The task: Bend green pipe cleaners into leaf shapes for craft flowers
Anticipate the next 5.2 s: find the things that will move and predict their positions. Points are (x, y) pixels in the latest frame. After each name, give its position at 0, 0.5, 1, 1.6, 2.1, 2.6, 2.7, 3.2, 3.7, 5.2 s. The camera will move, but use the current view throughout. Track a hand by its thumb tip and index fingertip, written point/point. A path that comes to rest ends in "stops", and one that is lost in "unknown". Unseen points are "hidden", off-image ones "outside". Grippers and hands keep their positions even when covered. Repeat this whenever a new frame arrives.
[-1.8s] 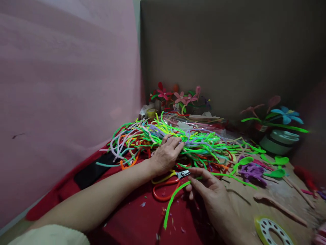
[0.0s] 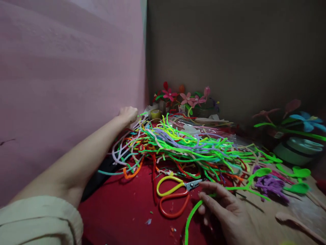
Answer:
green pipe cleaner: (205, 199) (206, 199) (205, 199) (206, 199) (208, 197) (209, 196) (209, 196) (190, 168) (184, 162) hidden
pile of multicolored pipe cleaners: (181, 146) (181, 146) (183, 149) (185, 148) (186, 142) (189, 144) (191, 147) (185, 144) (183, 143) (181, 143)
left hand: (138, 119)/(136, 117) (154, 119)/(155, 121) (153, 133)/(156, 133) (171, 149)/(180, 143) (175, 131)/(183, 128) (179, 136)/(185, 129) (178, 137)/(179, 136) (171, 149)/(169, 152) (156, 159)/(150, 161) (155, 155)/(151, 159)
right hand: (202, 192)/(199, 186) (202, 193)/(201, 184) (202, 195)/(202, 184) (202, 192)/(201, 184) (204, 190)/(201, 184) (203, 189)/(201, 183) (205, 189)/(202, 182) (191, 169)/(190, 155) (180, 162)/(186, 147) (188, 158)/(188, 150)

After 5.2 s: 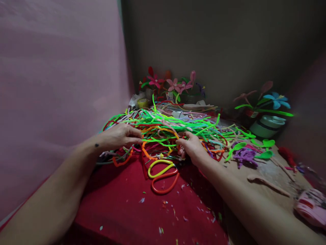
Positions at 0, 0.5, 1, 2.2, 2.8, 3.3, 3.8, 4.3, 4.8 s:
green pipe cleaner: hidden (176, 149) (174, 149) (182, 150) (209, 153) (208, 153) (204, 165) (198, 169) (201, 164)
green pipe cleaner: (157, 141) (154, 129) (150, 115) hidden hidden hidden hidden hidden hidden
right hand: (176, 142)/(176, 135) (176, 143)/(176, 135) (178, 144)/(177, 131) (185, 144)/(182, 145) (213, 149)/(208, 150) (217, 153)/(211, 152) unknown

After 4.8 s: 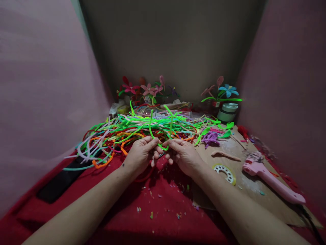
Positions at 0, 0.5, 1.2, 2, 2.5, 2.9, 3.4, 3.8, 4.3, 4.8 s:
green pipe cleaner: (165, 149) (162, 148) (160, 145) (156, 143) (156, 143) (157, 144) (159, 144) (160, 144) (164, 144) (159, 151)
left hand: (160, 140)/(158, 144) (159, 140)/(157, 145) (163, 143)/(162, 150) (160, 142)/(154, 149) (160, 142)/(155, 145) (161, 143)/(154, 147) (163, 146)/(157, 151) (163, 145)/(158, 153) (160, 151)/(165, 150) (158, 159)/(155, 163)
right hand: (168, 141)/(165, 146) (163, 151)/(164, 153) (163, 149)/(167, 150) (160, 152)/(158, 157) (159, 154)/(159, 157) (160, 152)/(160, 154) (162, 152)/(161, 155) (161, 152)/(162, 156) (165, 154)/(165, 156) (162, 159)/(164, 166)

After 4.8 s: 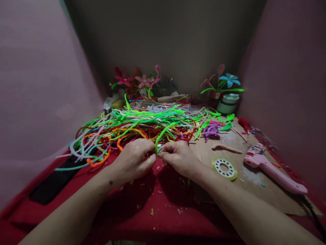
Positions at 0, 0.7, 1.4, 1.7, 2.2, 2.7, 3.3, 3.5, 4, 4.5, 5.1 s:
green pipe cleaner: (157, 146) (152, 157) (157, 141) (157, 142) (159, 154) (160, 156) (157, 155) (158, 159) (161, 157) (160, 157) (162, 162)
left hand: (157, 155)/(154, 160) (154, 149)/(156, 149) (155, 142)/(152, 148) (156, 145)/(152, 152) (155, 145)/(151, 152) (157, 146)/(153, 151) (158, 144)/(155, 149) (159, 145)/(156, 148) (158, 145)/(157, 148) (159, 146)/(155, 150) (160, 149)/(159, 152)
right hand: (161, 155)/(163, 162) (159, 150)/(157, 155) (159, 146)/(159, 152) (161, 147)/(157, 149) (157, 150)/(157, 159) (156, 153)/(156, 159) (155, 156)/(157, 160) (156, 155)/(158, 159) (157, 154)/(157, 158) (158, 154)/(159, 159) (158, 157)/(161, 162)

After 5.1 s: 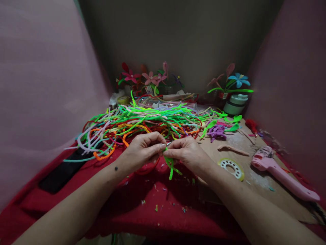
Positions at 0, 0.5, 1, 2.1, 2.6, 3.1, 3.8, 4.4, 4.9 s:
green pipe cleaner: (169, 159) (166, 151) (165, 151) (171, 144) (172, 147) (176, 143) (177, 144) (174, 146) (172, 149)
left hand: (167, 146)/(166, 149) (165, 140)/(162, 141) (168, 142)/(161, 149) (175, 150)/(174, 153) (176, 154)/(168, 160) (175, 153)/(173, 150) (170, 153)/(176, 153) (168, 150)/(175, 152) (169, 149)/(165, 152)
right hand: (164, 154)/(167, 159) (162, 154)/(164, 164) (161, 153)/(163, 160) (168, 142)/(170, 146) (170, 140)/(175, 144) (175, 137)/(181, 140) (174, 137)/(182, 142) (174, 141)/(176, 142) (170, 144)/(172, 146)

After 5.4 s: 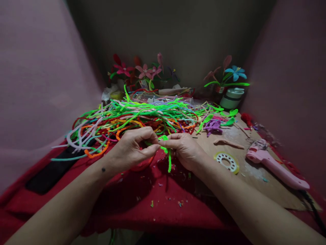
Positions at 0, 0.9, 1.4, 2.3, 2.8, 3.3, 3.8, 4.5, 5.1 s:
green pipe cleaner: (166, 147) (166, 150) (166, 147) (166, 141) (167, 142) (168, 143) (168, 139) (172, 135) (176, 131)
left hand: (158, 145)/(155, 148) (163, 154)/(163, 156) (162, 149)/(161, 152) (164, 144)/(162, 138) (165, 155)/(166, 152) (164, 141)/(167, 147) (165, 139)/(165, 143) (169, 140)/(166, 143) (176, 132)/(172, 139)
right hand: (160, 144)/(168, 145) (161, 149)/(168, 152) (161, 142)/(168, 147) (166, 136)/(171, 136) (167, 137)/(169, 136) (164, 138)/(165, 136) (166, 137)/(165, 133) (168, 142)/(165, 134) (172, 127)/(173, 132)

